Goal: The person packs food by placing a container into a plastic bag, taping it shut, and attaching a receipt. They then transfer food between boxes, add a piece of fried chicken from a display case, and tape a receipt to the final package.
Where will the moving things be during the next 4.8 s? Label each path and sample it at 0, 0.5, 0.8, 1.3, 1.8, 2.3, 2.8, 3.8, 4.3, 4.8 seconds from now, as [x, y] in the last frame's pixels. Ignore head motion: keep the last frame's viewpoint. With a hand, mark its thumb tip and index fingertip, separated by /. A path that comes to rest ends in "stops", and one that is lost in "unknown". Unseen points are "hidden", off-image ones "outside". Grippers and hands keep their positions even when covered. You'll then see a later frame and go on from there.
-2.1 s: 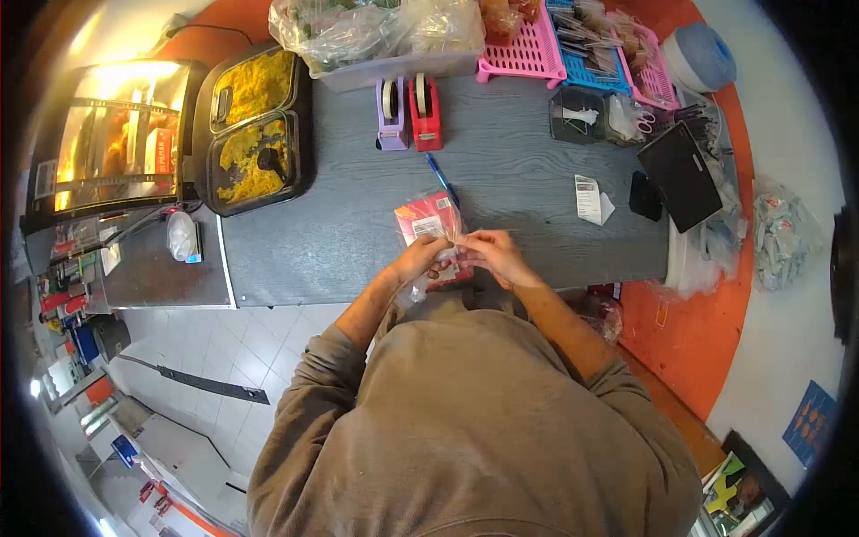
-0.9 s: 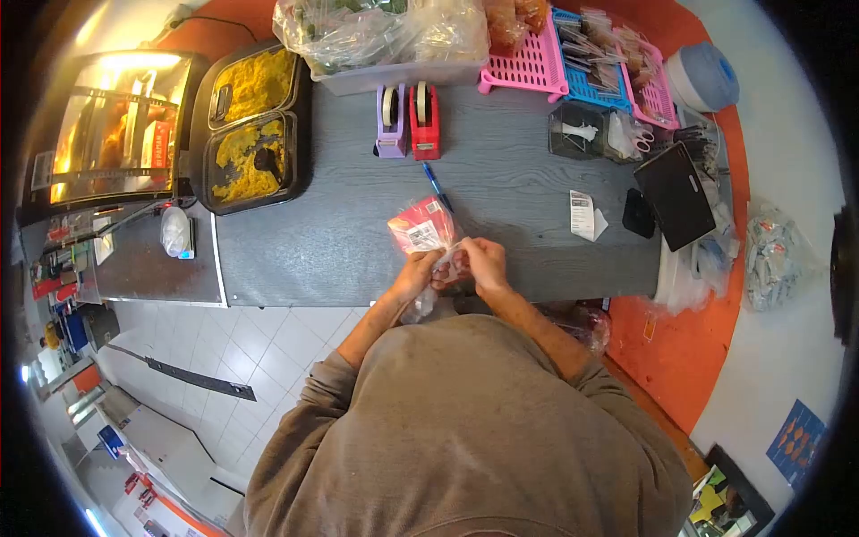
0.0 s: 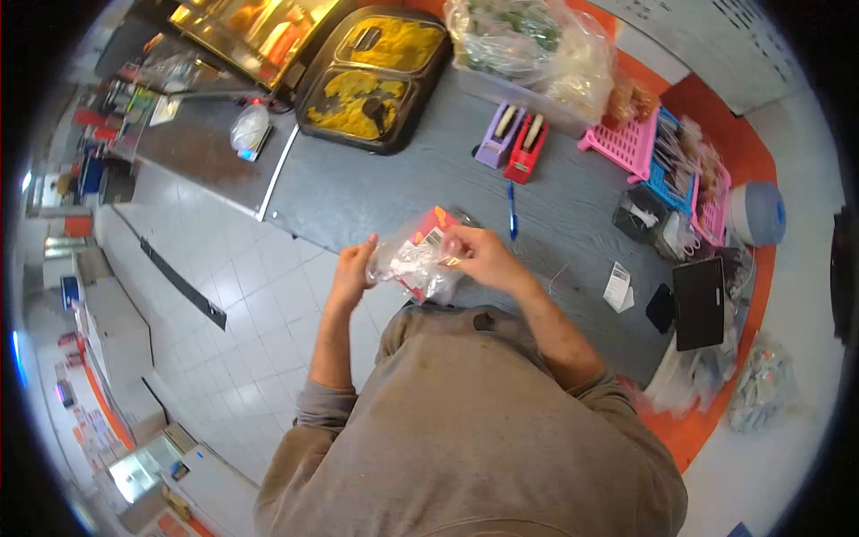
red food box: [427, 251] [427, 251] [427, 247] [432, 237] [447, 243] [440, 243] [417, 251] [399, 216] [402, 223] [411, 222]
clear plastic bag: [413, 260] [414, 252] [411, 245] [428, 245] [445, 257] [437, 246] [431, 234] [503, 231] stops
left hand: [371, 238]/[374, 267] [416, 255]/[411, 231] [328, 251]/[344, 253] [377, 250]/[375, 246] [388, 247]/[389, 252] [390, 242]/[392, 238] [412, 269]/[402, 226] [399, 233]/[381, 197] [432, 242]/[424, 193] [413, 228]/[418, 192]
right hand: [441, 266]/[444, 253] [430, 272]/[446, 270] [507, 222]/[497, 222] [507, 217]/[493, 220] [527, 228]/[517, 229] [486, 210]/[496, 199] [437, 273]/[418, 224] [442, 239]/[453, 221] [438, 237]/[446, 224] [440, 227]/[450, 217]

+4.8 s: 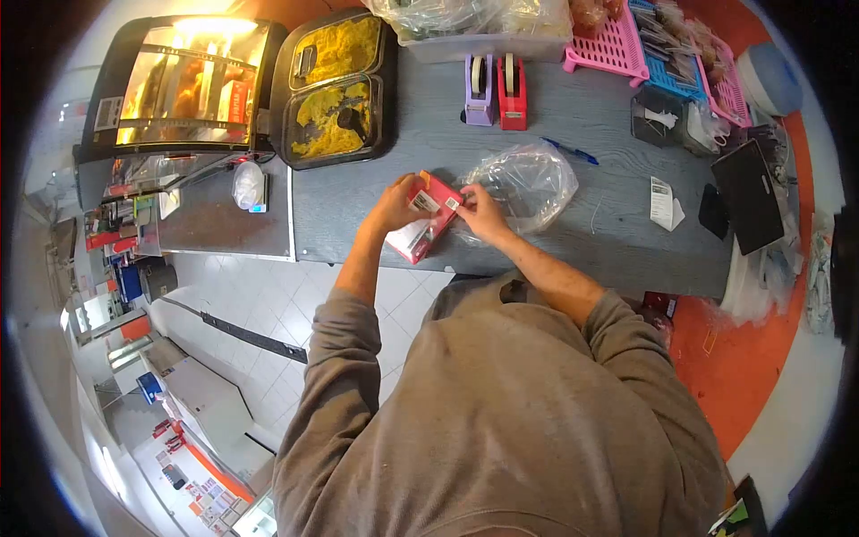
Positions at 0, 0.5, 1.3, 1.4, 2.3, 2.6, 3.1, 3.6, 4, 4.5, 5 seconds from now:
red food box: [423, 216] [422, 226] [418, 229] [419, 228] [428, 232] [430, 230] [439, 228] [418, 227] [394, 216] [374, 226] [399, 217]
left hand: [430, 218]/[422, 182] [438, 252]/[408, 215] [439, 254]/[406, 224] [439, 254]/[404, 223] [443, 262]/[406, 219] [422, 241]/[393, 196] [435, 246]/[411, 213] [396, 251]/[389, 239] [351, 211]/[360, 214] [358, 240]/[346, 221] [400, 252]/[399, 247]
right hand: [457, 207]/[464, 193] [448, 230]/[451, 221] [447, 231]/[450, 221] [450, 229]/[453, 220] [456, 249]/[462, 240] [470, 242]/[476, 232] [481, 241]/[484, 232] [449, 204]/[453, 195] [429, 171]/[434, 165] [410, 251]/[413, 237] [410, 255]/[409, 248]

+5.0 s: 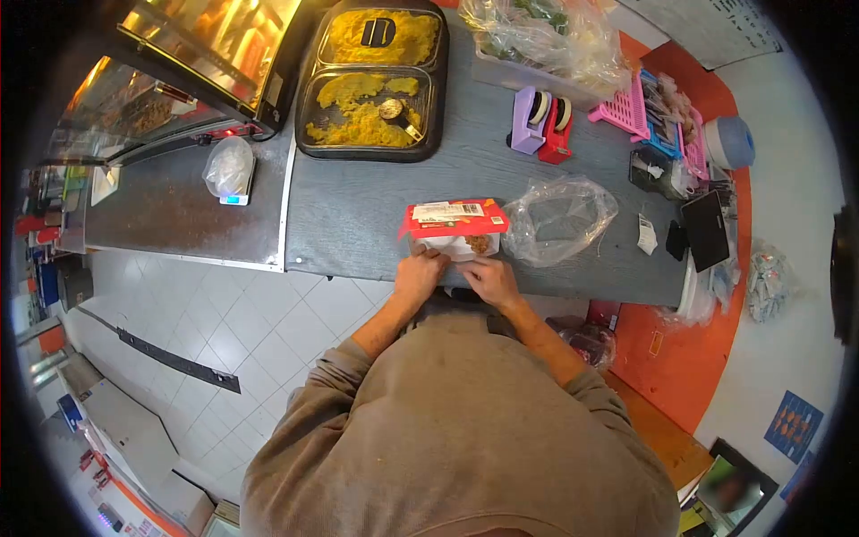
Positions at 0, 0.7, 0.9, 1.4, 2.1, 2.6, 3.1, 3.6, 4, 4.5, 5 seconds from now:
red food box: [455, 228] [464, 230] [456, 228] [467, 229] [475, 233] stops
white food box with yellow lettering: hidden hidden hidden hidden hidden hidden hidden [554, 476] [554, 476] [567, 479] [620, 422]
clear plastic bag: hidden hidden hidden hidden hidden hidden hidden [601, 486] [578, 496] [567, 502] [647, 448]
left hand: [446, 266]/[443, 261] [453, 264]/[448, 262] [445, 260]/[440, 257] [466, 270]/[462, 248] [536, 267]/[537, 256] [653, 264]/[651, 263] [633, 329]/[633, 330] [676, 382]/[690, 372] [594, 415]/[601, 405] [560, 482]/[559, 479] [607, 432]/[615, 431]
right hand: [465, 269]/[462, 261] [489, 288]/[484, 283] [531, 302]/[531, 296] [609, 284]/[619, 279] [662, 253]/[678, 246] [709, 289]/[708, 273] [686, 255]/[684, 247] [632, 418]/[632, 415] [551, 503]/[548, 505] [560, 490]/[555, 489] [616, 444]/[623, 433]

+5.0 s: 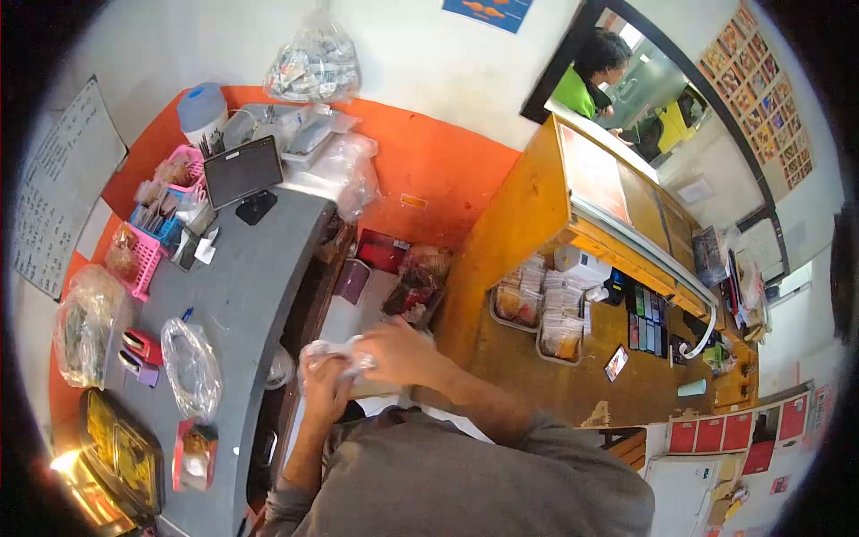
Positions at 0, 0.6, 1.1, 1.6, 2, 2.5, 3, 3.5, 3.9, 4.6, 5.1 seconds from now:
white food box with yellow lettering: [346, 360] [216, 294] [218, 304] [217, 305] [221, 307] [226, 297] [228, 302] [225, 304] [215, 298] [208, 294] [202, 290]
clear plastic bag: [336, 357] [204, 274] [195, 280] [196, 292] [214, 302] [222, 302] [217, 317] [214, 314] [205, 308] stops
left hand: [357, 381]/[356, 369] [217, 310]/[214, 310] [219, 303]/[217, 306] [214, 299]/[217, 291] [210, 298]/[215, 310] [218, 305]/[233, 309] [224, 314]/[236, 318] [225, 320]/[232, 319] [218, 310]/[230, 317] [214, 310]/[225, 314] [206, 306]/[221, 305]
right hand: [369, 374]/[361, 357] [213, 309]/[219, 307] [217, 295]/[215, 292] [224, 298]/[224, 302] [209, 290]/[209, 295] [224, 304]/[224, 308] [227, 305]/[226, 308] [227, 297]/[227, 305] [216, 301]/[221, 304] [211, 296]/[214, 292] [206, 287]/[212, 288]

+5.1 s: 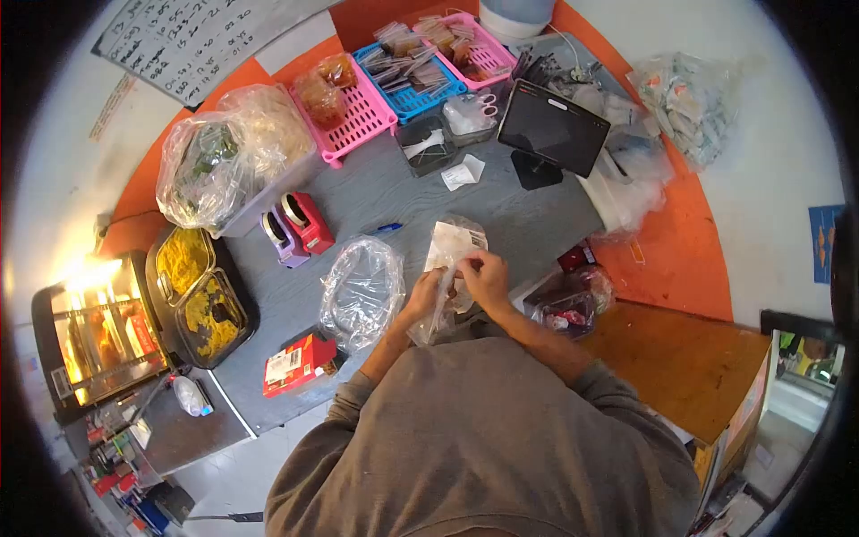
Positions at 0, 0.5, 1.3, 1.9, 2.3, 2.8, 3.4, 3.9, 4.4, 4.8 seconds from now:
white food box with yellow lettering: [454, 258] [449, 265] [437, 303] [432, 301] [440, 282] [442, 266] [431, 277] stops
clear plastic bag: [448, 278] [440, 276] [434, 288] [435, 287] [438, 269] [448, 257] stops
white paper receipt: hidden hidden [432, 291] [427, 293] [436, 277] [438, 265] [433, 273] [434, 264] [425, 273] [426, 269]
left hand: [443, 270]/[458, 276] [439, 289]/[442, 284] [399, 332]/[401, 334] [394, 326]/[393, 317] [372, 297]/[386, 295] [391, 279]/[402, 274] [430, 311]/[401, 273] [432, 299]/[405, 262] stops
right hand: [462, 260]/[467, 263] [513, 223]/[518, 224] [470, 237]/[459, 239] [489, 228]/[478, 231] [498, 216]/[489, 224] [493, 209]/[493, 216] [450, 268]/[432, 248] [446, 259]/[438, 245] [435, 278]/[430, 260] [429, 283]/[431, 272]

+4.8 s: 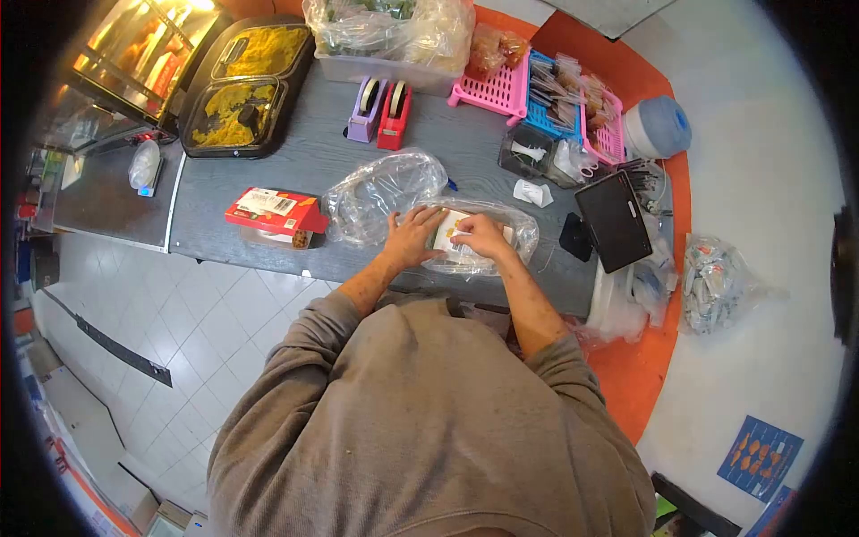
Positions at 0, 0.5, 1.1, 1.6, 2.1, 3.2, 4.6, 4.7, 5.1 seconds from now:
red food box: [277, 217] [277, 217] [277, 217] [277, 217] [277, 217] [277, 217] [255, 218] stops
white food box with yellow lettering: [463, 236] [471, 234] [486, 236] [488, 236] [505, 237] [474, 232] [203, 224] [199, 215] [199, 215]
white paper receipt: [459, 231] [525, 223] [534, 230] [574, 232] [550, 264] [562, 286] stops
left hand: [441, 257]/[445, 212] [440, 251]/[447, 208] [484, 230]/[477, 232] [477, 236]/[476, 230] [481, 220]/[485, 223] [432, 249]/[429, 214] [198, 229]/[195, 224] [182, 216]/[165, 217] [213, 197]/[242, 169]
right hand: [452, 243]/[459, 237] [538, 223]/[539, 225] [551, 233]/[549, 235] [593, 239]/[589, 240] [567, 250]/[565, 247] [485, 265]/[489, 207] [272, 194]/[280, 178] [282, 190]/[294, 176] [292, 195]/[294, 187]

